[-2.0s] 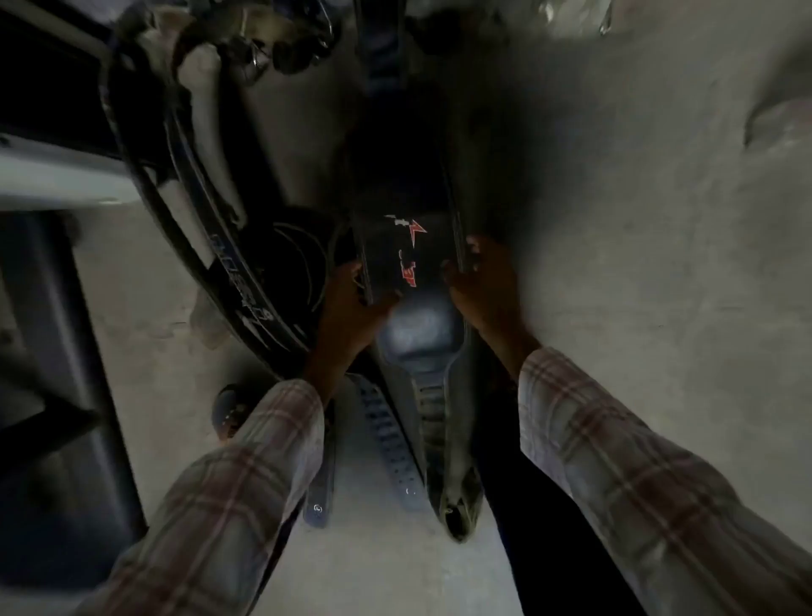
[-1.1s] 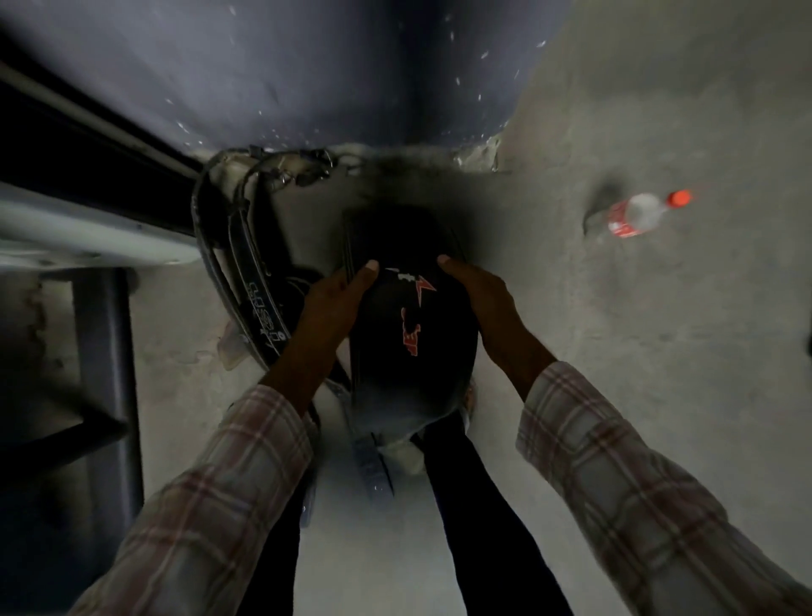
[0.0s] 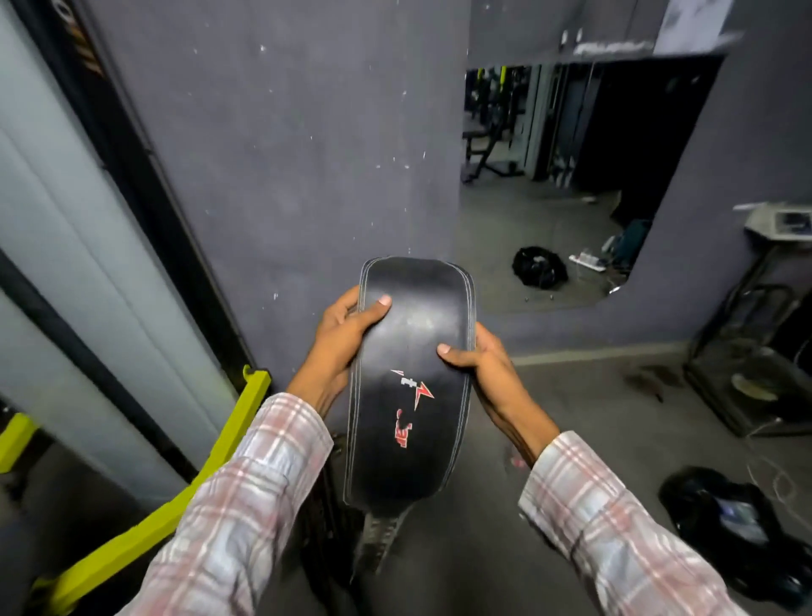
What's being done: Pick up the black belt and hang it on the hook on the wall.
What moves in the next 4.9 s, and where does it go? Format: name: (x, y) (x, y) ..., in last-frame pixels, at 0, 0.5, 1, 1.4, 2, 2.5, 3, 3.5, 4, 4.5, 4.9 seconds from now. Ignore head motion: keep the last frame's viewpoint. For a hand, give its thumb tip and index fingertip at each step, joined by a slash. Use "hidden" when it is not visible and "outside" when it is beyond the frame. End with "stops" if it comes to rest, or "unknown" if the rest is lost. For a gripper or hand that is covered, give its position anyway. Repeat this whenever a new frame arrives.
black leather belt with red logo: (409, 400) (440, 255) (453, 51) outside outside outside outside outside (320, 147) (412, 259) (444, 357)
left hand: (391, 309)/(394, 298) (399, 19)/(406, 39) outside outside (352, 203)/(357, 202) unknown
right hand: (437, 355)/(436, 325) (474, 41)/(471, 18) outside unknown

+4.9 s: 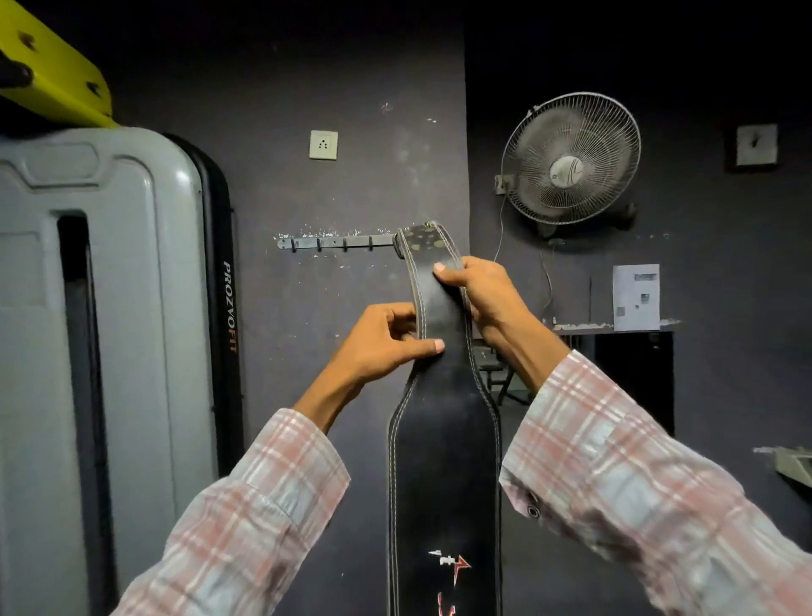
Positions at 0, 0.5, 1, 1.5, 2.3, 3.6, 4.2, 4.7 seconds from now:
black leather belt with red logo: (444, 578) (410, 546) (442, 528) (438, 498) (384, 435) (399, 357) (395, 384) (398, 392)
left hand: (441, 343)/(440, 325) (406, 268)/(408, 266) (433, 299)/(441, 299) (414, 296)/(403, 317) (394, 277)/(387, 291) (394, 249)/(385, 246) (393, 275)/(383, 264) (381, 352)/(374, 342)
right hand: (431, 272)/(438, 275) (412, 329)/(411, 321) (448, 281)/(444, 291) (428, 298)/(436, 285) (406, 277)/(422, 277) (403, 246)/(414, 247) (405, 273)/(414, 272) (394, 346)/(400, 339)

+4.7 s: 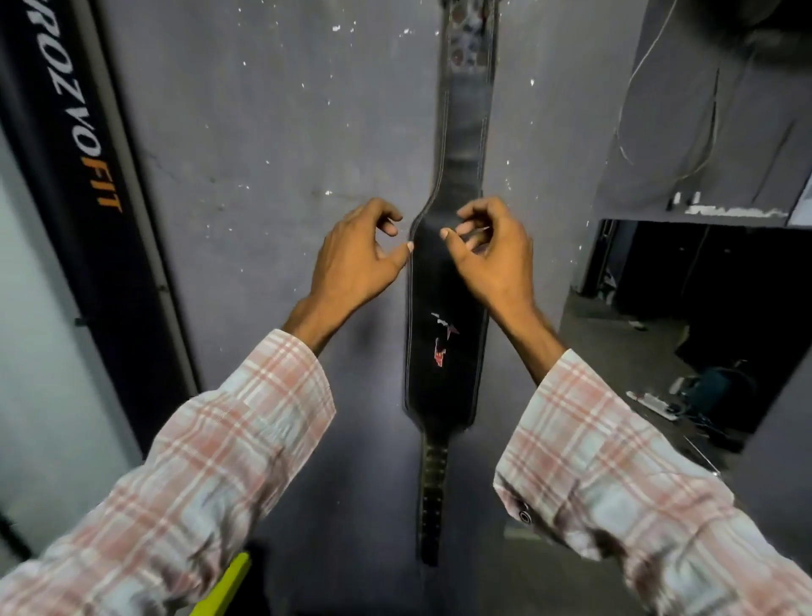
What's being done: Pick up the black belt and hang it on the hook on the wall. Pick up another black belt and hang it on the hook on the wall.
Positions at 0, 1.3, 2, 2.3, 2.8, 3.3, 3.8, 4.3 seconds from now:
left hand: (414, 244)/(400, 219) outside outside outside outside (393, 567)/(397, 561) (329, 349)/(355, 326) unknown
right hand: (446, 232)/(460, 218) outside outside outside outside (417, 577)/(415, 552) (386, 430)/(380, 398) unknown

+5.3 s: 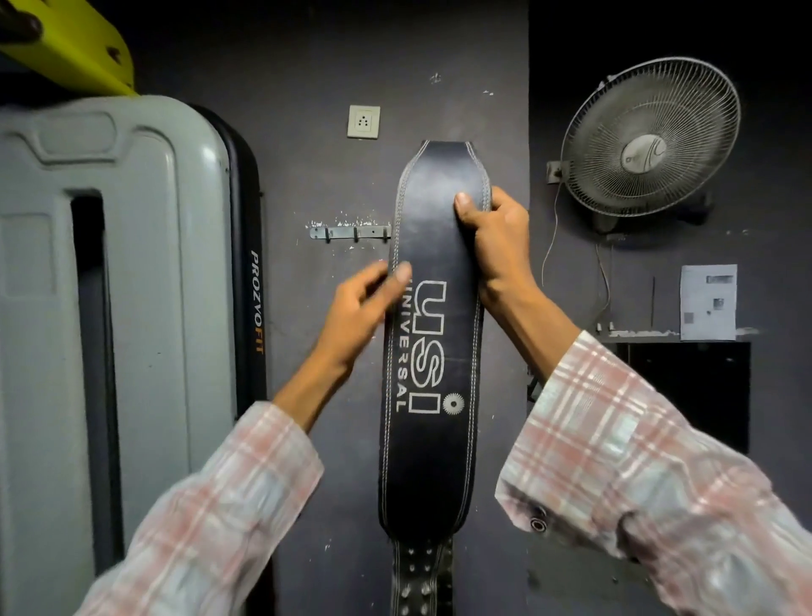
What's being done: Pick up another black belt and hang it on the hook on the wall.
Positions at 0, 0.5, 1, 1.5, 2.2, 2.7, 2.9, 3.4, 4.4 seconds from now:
black leather USI belt: (430, 345) (420, 374) (420, 371) (404, 438) (440, 545) (420, 539) (424, 541) (436, 538) (433, 493)
left hand: (413, 270)/(413, 285) (422, 190)/(421, 204) (416, 190)/(410, 208) (415, 234)/(420, 233) (423, 279)/(419, 246) (412, 226)/(423, 256) (404, 222)/(411, 265) (385, 216)/(387, 255) (432, 273)/(445, 271)
right hand: (457, 204)/(450, 205) (427, 336)/(442, 290) (446, 411)/(442, 392) (427, 200)/(440, 216) (443, 225)/(436, 249) (425, 290)/(424, 264) (415, 305)/(414, 272) (412, 332)/(415, 297) (456, 296)/(467, 296)

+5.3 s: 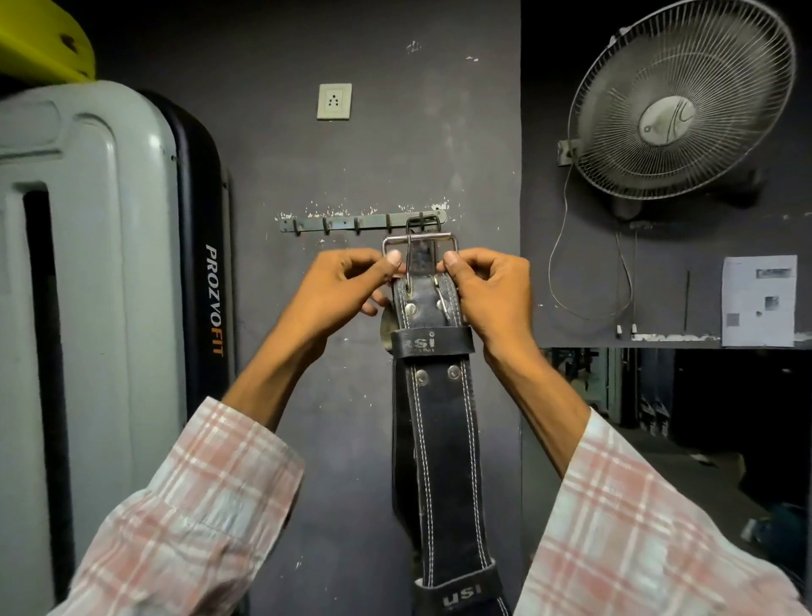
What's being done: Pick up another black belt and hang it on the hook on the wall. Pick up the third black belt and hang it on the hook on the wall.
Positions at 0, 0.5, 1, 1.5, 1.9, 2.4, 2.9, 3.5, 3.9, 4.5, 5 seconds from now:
black leather USI belt: (450, 540) (419, 502) (395, 451) (402, 426) (412, 431) (400, 467) (394, 451) stops
left hand: (394, 255)/(404, 273) (379, 258)/(385, 260) (370, 236)/(365, 219) (379, 225)/(376, 214) (378, 235)/(373, 220) (376, 260)/(370, 247) (360, 364)/(357, 351) outside outside outside outside
right hand: (448, 256)/(439, 267) (423, 250)/(429, 251) (397, 233)/(405, 234) (398, 220)/(404, 219) (398, 230)/(406, 224) (400, 264)/(406, 249) (390, 350)/(397, 345) (366, 597)/(369, 597) outside outside outside

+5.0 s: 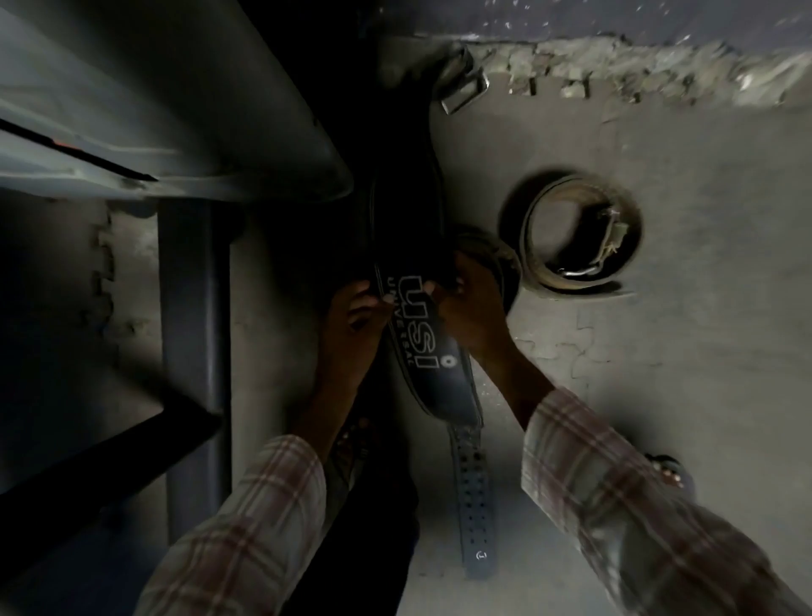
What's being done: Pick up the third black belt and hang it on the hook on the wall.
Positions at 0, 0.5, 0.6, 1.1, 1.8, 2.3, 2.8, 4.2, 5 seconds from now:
black leather USI belt: (420, 321) (738, 428) outside hidden hidden hidden hidden hidden hidden
left hand: (387, 305)/(372, 291) (757, 214)/(736, 174) outside unknown
right hand: (422, 281)/(428, 261) outside outside unknown

